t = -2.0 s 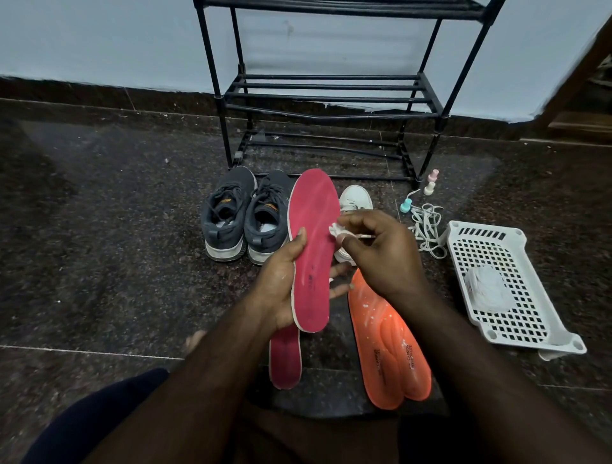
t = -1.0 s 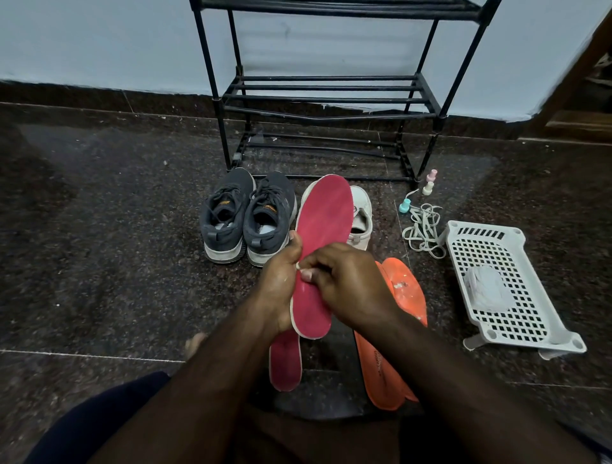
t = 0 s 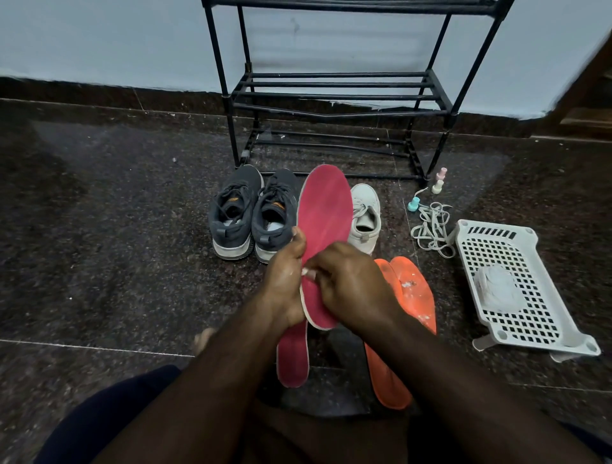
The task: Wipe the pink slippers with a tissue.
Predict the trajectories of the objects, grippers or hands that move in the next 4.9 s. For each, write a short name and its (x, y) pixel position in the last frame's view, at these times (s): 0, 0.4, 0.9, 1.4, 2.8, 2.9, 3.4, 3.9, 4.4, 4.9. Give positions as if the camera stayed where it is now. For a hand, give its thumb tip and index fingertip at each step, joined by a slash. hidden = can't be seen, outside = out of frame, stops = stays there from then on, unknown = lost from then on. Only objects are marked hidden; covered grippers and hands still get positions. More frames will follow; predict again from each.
pink insole: (320, 241) (318, 244) (313, 241) (321, 234) (322, 247) (325, 244) (330, 244) (321, 259) (328, 271) (329, 278)
small crumpled white tissue: (307, 273) (305, 282) (300, 284) (317, 255) (325, 240) (334, 239) (347, 226) stops
left hand: (299, 229)/(339, 244) (297, 224)/(336, 240) (287, 219)/(333, 240) (310, 234)/(342, 247) (314, 239)/(335, 241) (313, 237)/(334, 238) (320, 238)/(334, 240) (310, 227)/(340, 236) (316, 234)/(331, 236) (321, 238)/(335, 240)
right hand: (312, 273)/(308, 272) (308, 280)/(302, 280) (302, 282)/(299, 281) (316, 262)/(314, 246) (334, 242)/(337, 243) (340, 242)/(343, 241) (348, 224)/(351, 225) (351, 237)/(342, 223) (355, 233)/(348, 219) (356, 233)/(352, 229)

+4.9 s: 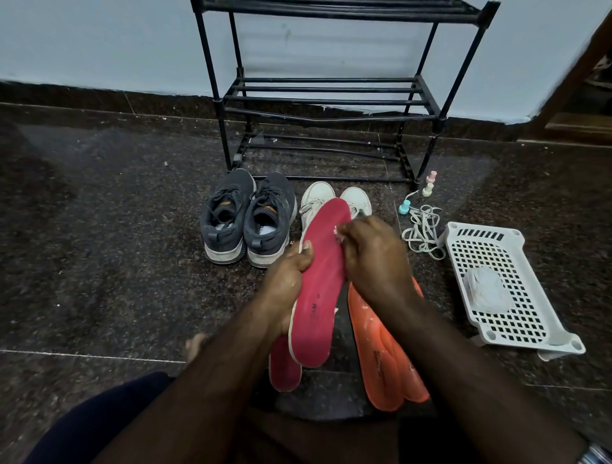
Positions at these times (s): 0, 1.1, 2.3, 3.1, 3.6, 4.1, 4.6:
pink insole: (320, 281) (327, 286) (311, 279) (310, 282) (305, 285) (317, 297) (318, 303)
small crumpled white tissue: (338, 232) (337, 223) (309, 260) (317, 246) (302, 262) (321, 249) (326, 243)
left hand: (312, 241)/(326, 243) (309, 237)/(338, 242) (291, 228)/(335, 246) (296, 232)/(330, 246) (297, 232)/(319, 239) (316, 238)/(337, 245) (314, 235)/(332, 244)
right hand: (346, 236)/(342, 232) (347, 227)/(342, 221) (312, 258)/(316, 253) (322, 256)/(315, 251) (309, 276)/(301, 273) (326, 250)/(320, 240) (334, 248)/(326, 243)

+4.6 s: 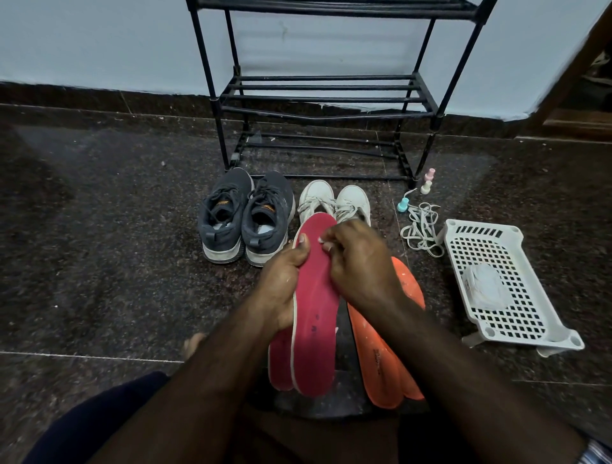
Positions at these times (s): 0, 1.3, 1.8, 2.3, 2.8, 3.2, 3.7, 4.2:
pink insole: (316, 302) (287, 269) (297, 265) (311, 249) (317, 257) (306, 248) (303, 246) (310, 245)
small crumpled white tissue: (323, 242) (293, 293) (317, 256) (332, 243) (324, 239) (302, 263) (308, 253) (303, 262)
left hand: (312, 234)/(330, 242) (265, 212)/(305, 228) (271, 209)/(317, 225) (296, 227)/(323, 233) (301, 233)/(327, 234) (294, 232)/(312, 232) (290, 231)/(306, 229) (297, 235)/(310, 235)
right hand: (331, 247)/(324, 242) (291, 287)/(287, 280) (315, 252)/(318, 248) (333, 242)/(334, 226) (333, 246)/(320, 237) (310, 265)/(305, 264) (315, 258)/(310, 254) (310, 261)/(309, 263)

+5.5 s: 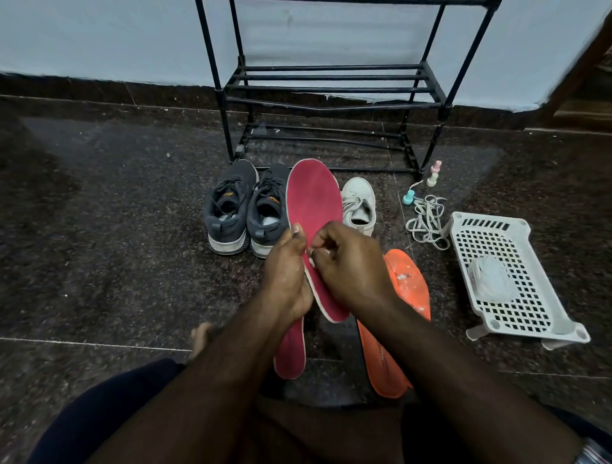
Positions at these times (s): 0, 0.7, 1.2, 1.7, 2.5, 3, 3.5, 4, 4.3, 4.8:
pink insole: (314, 231) (314, 241) (316, 252) (325, 252) (321, 267) (326, 266) (324, 269) (309, 259) (314, 263) (315, 268)
small crumpled white tissue: (312, 258) (331, 228) (317, 245) (334, 233) (327, 230) (328, 227) (331, 220) (337, 231) (351, 218) (339, 226)
left hand: (302, 230)/(318, 230) (303, 218)/(323, 217) (307, 229)/(323, 228) (314, 232)/(326, 233) (323, 235)/(332, 234) (316, 223)/(335, 230) (316, 223)/(335, 233) (297, 216)/(326, 229) (310, 223)/(322, 227) (311, 228)/(321, 228)
right hand: (318, 253)/(315, 248) (337, 226)/(334, 218) (325, 252)/(318, 247) (349, 236)/(338, 229) (340, 239)/(330, 240) (344, 233)/(338, 230) (346, 219)/(342, 217) (343, 227)/(335, 212) (351, 219)/(344, 205) (350, 233)/(343, 224)

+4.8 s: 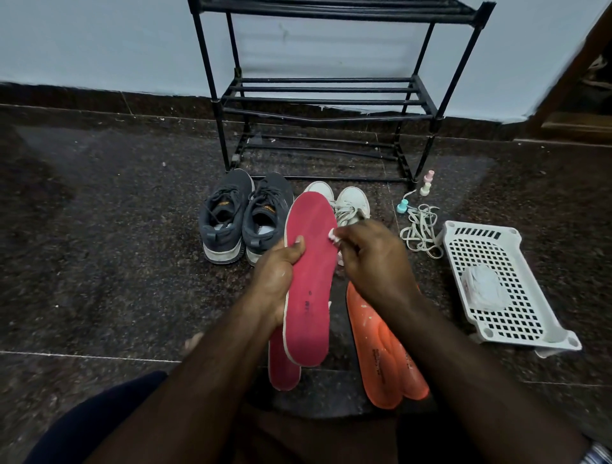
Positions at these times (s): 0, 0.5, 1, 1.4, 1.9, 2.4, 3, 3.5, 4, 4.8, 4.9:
pink insole: (310, 277) (317, 284) (318, 289) (323, 296) (323, 300) (309, 275) (310, 240) (295, 234) (290, 241) (316, 275) (317, 274)
small crumpled white tissue: (334, 236) (330, 227) (348, 219) (330, 236) (325, 239) (319, 242) (295, 282) (295, 291) (324, 258) (332, 260) (325, 262)
left hand: (305, 238)/(316, 237) (319, 243)/(329, 235) (321, 248)/(328, 235) (329, 257)/(339, 237) (329, 256)/(338, 241) (311, 234)/(328, 234) (297, 229)/(319, 234) (282, 222)/(305, 228) (277, 229)/(302, 234) (301, 251)/(332, 259) (302, 250)/(327, 257)
right hand: (344, 242)/(337, 234) (341, 232)/(335, 224) (360, 219)/(352, 210) (342, 237)/(334, 234) (358, 229)/(347, 225) (326, 242)/(326, 236) (308, 283)/(295, 285) (308, 290)/(296, 288) (334, 264)/(325, 249) (333, 261)/(330, 254) (327, 265)/(329, 261)

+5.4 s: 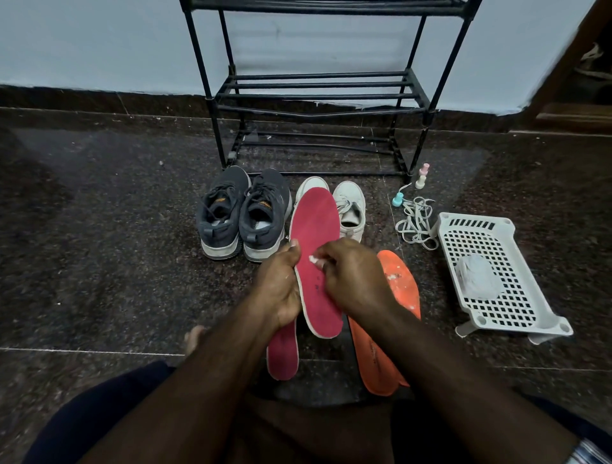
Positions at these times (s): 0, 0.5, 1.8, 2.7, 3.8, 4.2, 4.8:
pink insole: (312, 265) (276, 236) (309, 250) (305, 254) (304, 262) (314, 309) (322, 319)
small crumpled white tissue: (316, 260) (341, 228) (300, 269) (325, 251) (330, 253) (364, 257) (371, 264)
left hand: (297, 243)/(318, 243) (259, 221)/(283, 229) (299, 242)/(314, 242) (286, 234)/(308, 238) (302, 248)/(312, 253) (314, 298)/(309, 293) (307, 315)/(306, 295)
right hand: (318, 262)/(316, 256) (342, 233)/(338, 222) (312, 268)/(303, 267) (321, 248)/(323, 247) (331, 253)/(330, 248) (367, 258)/(366, 254) (375, 266)/(373, 262)

